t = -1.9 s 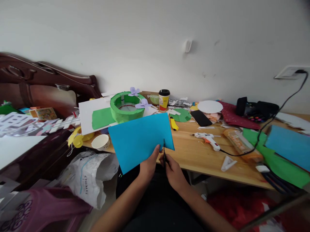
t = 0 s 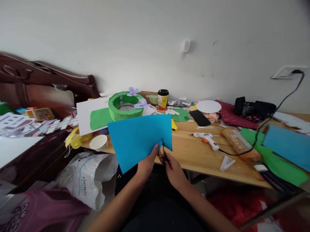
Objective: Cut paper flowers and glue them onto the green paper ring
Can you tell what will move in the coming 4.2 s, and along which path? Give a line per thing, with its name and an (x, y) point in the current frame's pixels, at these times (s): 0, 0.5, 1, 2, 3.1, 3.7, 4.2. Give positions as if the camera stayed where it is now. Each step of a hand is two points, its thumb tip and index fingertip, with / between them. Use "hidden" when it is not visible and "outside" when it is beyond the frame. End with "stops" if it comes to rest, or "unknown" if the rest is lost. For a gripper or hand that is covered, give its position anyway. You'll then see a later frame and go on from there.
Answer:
folded blue paper sheet: (139, 139) (145, 114) (147, 113) (149, 112) (152, 107) (153, 106) (157, 103)
black-handled scissors: (164, 155) (166, 129) (169, 123) stops
left hand: (157, 144)/(159, 153) (160, 120)/(159, 127) unknown
right hand: (164, 159)/(160, 159) (166, 134)/(162, 131) (170, 126)/(166, 123) (168, 129)/(164, 126) stops

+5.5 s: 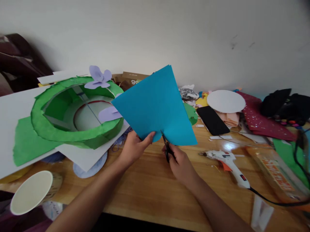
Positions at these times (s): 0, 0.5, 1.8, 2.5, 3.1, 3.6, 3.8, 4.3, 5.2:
folded blue paper sheet: (157, 110) (161, 109) (170, 113) (187, 120) (182, 116) (186, 122) (190, 124) (192, 132) (189, 135)
left hand: (154, 133)/(150, 140) (154, 134)/(148, 140) (157, 133)/(154, 140) (157, 133)/(156, 138) (155, 132)/(155, 137) (155, 134)/(152, 139) (155, 134)/(152, 140) (155, 136)/(152, 141) (152, 135)/(154, 136)

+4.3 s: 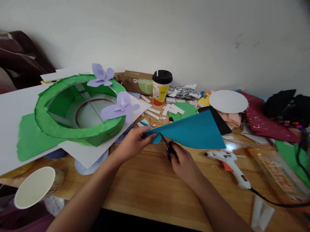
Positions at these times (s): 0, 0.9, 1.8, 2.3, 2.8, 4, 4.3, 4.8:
folded blue paper sheet: (194, 131) (191, 134) (192, 129) (195, 125) (166, 115) (164, 114) (170, 109) (163, 110)
black-handled scissors: (168, 146) (168, 145) (168, 146) (168, 148) (171, 151) (172, 144) stops
left hand: (156, 135)/(153, 140) (154, 133)/(155, 134) (154, 130)/(155, 129) (160, 135)/(158, 135) (164, 138)/(159, 137) (172, 131)/(172, 126) (173, 121)/(172, 123) (169, 122)/(168, 124)
right hand: (171, 153)/(166, 148) (173, 152)/(167, 146) (172, 154)/(166, 151) (170, 156)/(168, 154) (171, 157)/(169, 154) (173, 151)/(171, 150) (176, 147)/(172, 146) (174, 147)/(170, 147)

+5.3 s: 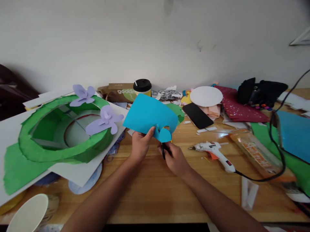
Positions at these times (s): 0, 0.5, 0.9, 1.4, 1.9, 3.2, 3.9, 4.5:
folded blue paper sheet: (149, 116) (149, 113) (152, 113) (156, 113) (166, 111) (174, 125) (172, 131) (174, 129)
black-handled scissors: (163, 147) (164, 147) (165, 148) (167, 148) (166, 137) (165, 142) stops
left hand: (154, 128)/(153, 128) (155, 129)/(152, 135) (156, 129)/(154, 131) (154, 132)/(153, 130) (157, 130)/(158, 133) (154, 136)/(154, 137) (153, 133)/(152, 135) (150, 132)/(152, 131)
right hand: (163, 150)/(159, 150) (164, 149)/(160, 149) (165, 148)/(161, 148) (168, 148)/(164, 148) (170, 145)/(165, 141) (168, 147)/(163, 142) (168, 148)/(165, 140) (168, 146)/(163, 144)

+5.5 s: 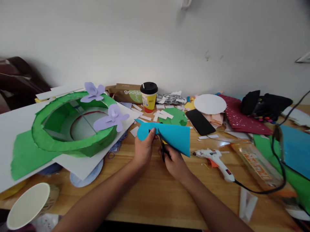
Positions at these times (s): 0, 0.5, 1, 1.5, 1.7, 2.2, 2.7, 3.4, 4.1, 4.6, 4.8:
folded blue paper sheet: (172, 136) (171, 136) (170, 136) (171, 135) (170, 135) (170, 136) (171, 136) (172, 137) (171, 137) (162, 147) (162, 147)
black-handled scissors: (163, 146) (165, 144) (166, 143) (167, 142) (167, 142) (168, 142) (168, 142) (167, 142) (166, 141) (150, 191) (159, 171)
blue paper flower cutout: hidden hidden hidden hidden hidden hidden hidden hidden hidden (141, 135) (141, 144)
left hand: (155, 130)/(154, 135) (157, 130)/(156, 137) (158, 130)/(156, 137) (160, 131)/(157, 136) (157, 129)/(157, 134) (158, 129)/(157, 136) (161, 130)/(157, 137) (158, 128)/(155, 135) (157, 128)/(155, 135) (144, 130)/(144, 136) (143, 140)/(147, 140)
right hand: (164, 152)/(159, 152) (166, 151)/(162, 148) (168, 150)/(164, 145) (169, 148)/(164, 142) (169, 148)/(164, 143) (170, 148)/(166, 141) (170, 149)/(166, 140) (169, 149)/(166, 140) (168, 149)/(165, 142) (157, 184)/(147, 184) (163, 173)/(155, 165)

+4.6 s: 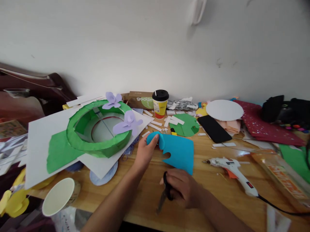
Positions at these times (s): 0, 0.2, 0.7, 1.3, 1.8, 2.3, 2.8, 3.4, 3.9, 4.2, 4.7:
folded blue paper sheet: (178, 152) (178, 152) (178, 152) (178, 152) (178, 152) (178, 152) (178, 152) (178, 152) (178, 152) (174, 149) (165, 157)
black-handled scissors: (165, 192) (173, 174) (177, 213) (179, 197) (188, 225) stops
blue paper flower cutout: (154, 139) (154, 148) (139, 186) (147, 193) outside outside (146, 225) (141, 203) (129, 187) (131, 186) (139, 187)
left hand: (158, 134)/(157, 140) (156, 143)/(160, 144) (140, 178)/(144, 176) (151, 178)/(145, 189) (156, 207)/(146, 218) (131, 197)/(138, 219) (139, 201)/(139, 202) (142, 224)/(145, 203) (140, 210)/(139, 186) (144, 209)/(141, 185) outside/(150, 217)
right hand: (170, 188)/(161, 186) (177, 177)/(168, 168) (192, 217)/(181, 208) (196, 198)/(187, 192) outside/(148, 195) outside/(151, 227) (153, 215)/(154, 207) (151, 190)/(146, 184) (176, 173)/(168, 165) (173, 171)/(169, 168) (183, 178)/(175, 169)

